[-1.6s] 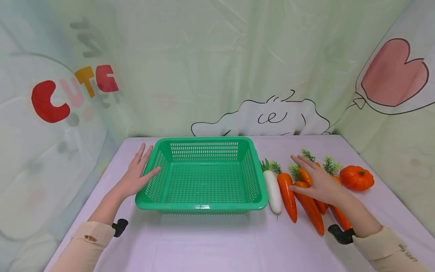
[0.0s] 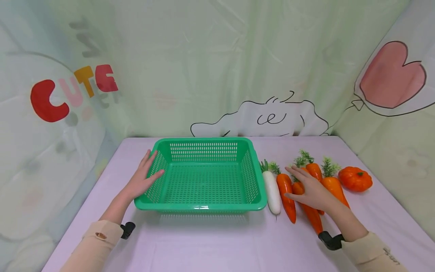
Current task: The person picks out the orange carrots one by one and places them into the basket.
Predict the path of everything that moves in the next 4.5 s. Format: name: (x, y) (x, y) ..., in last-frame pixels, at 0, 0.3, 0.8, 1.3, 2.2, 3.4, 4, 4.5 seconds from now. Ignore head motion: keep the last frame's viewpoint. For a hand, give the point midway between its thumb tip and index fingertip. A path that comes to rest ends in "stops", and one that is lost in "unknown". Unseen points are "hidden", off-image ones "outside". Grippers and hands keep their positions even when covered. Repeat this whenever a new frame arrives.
orange toy carrot: (287, 195) (287, 195) (287, 195) (287, 195) (286, 194) (289, 189) (290, 183) (288, 178)
right hand: (295, 181) (293, 182) (290, 185) (289, 187) (288, 187) (291, 179) (293, 173) (291, 168)

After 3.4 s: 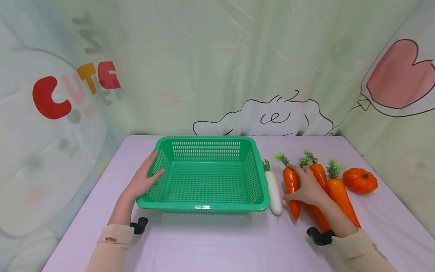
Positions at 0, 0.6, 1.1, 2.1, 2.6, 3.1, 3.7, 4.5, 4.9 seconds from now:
orange toy carrot: (292, 190) (294, 183) (291, 179) (270, 164) (257, 158) (246, 154) (228, 151) (214, 153) (207, 157)
right hand: (294, 180) (297, 173) (294, 168) (273, 153) (260, 148) (249, 145) (232, 142) (217, 145) (209, 149)

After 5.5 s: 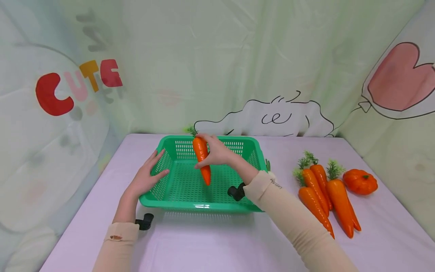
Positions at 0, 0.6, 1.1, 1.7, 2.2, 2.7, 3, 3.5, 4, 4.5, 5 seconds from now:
orange toy carrot: (202, 158) (197, 164) (194, 167) (193, 173) (194, 175) (190, 179) stops
right hand: (205, 151) (201, 156) (198, 160) (197, 166) (198, 169) (195, 172) (194, 173) (195, 169) (198, 165) (204, 160) (209, 161)

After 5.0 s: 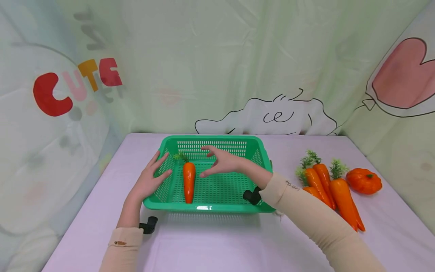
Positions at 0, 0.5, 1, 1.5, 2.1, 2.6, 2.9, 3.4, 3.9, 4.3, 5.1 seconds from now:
right hand: (210, 161) (212, 165) (217, 167) (227, 168) (242, 165) (258, 163) (267, 162) (283, 166) (301, 169) (312, 172) (328, 181)

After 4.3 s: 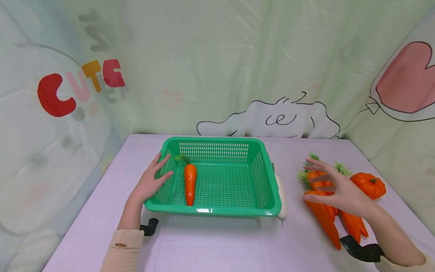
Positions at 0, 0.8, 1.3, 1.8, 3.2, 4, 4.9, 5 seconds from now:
orange toy carrot: (322, 215) (322, 215) (322, 215) (322, 215) (320, 218) (317, 219) (314, 212) (314, 211)
right hand: (314, 176) (331, 185) (334, 190) (330, 196) (320, 211) (318, 209) (319, 201) (320, 199)

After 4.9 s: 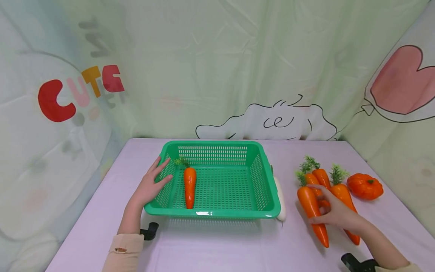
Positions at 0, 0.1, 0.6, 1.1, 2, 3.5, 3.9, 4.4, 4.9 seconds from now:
orange toy carrot: (313, 213) (312, 212) (311, 208) (310, 203) (297, 188) (279, 176) (274, 173) (266, 169) (259, 166)
right hand: (318, 202) (318, 200) (318, 196) (316, 190) (304, 175) (288, 164) (281, 161) (274, 158) (266, 155)

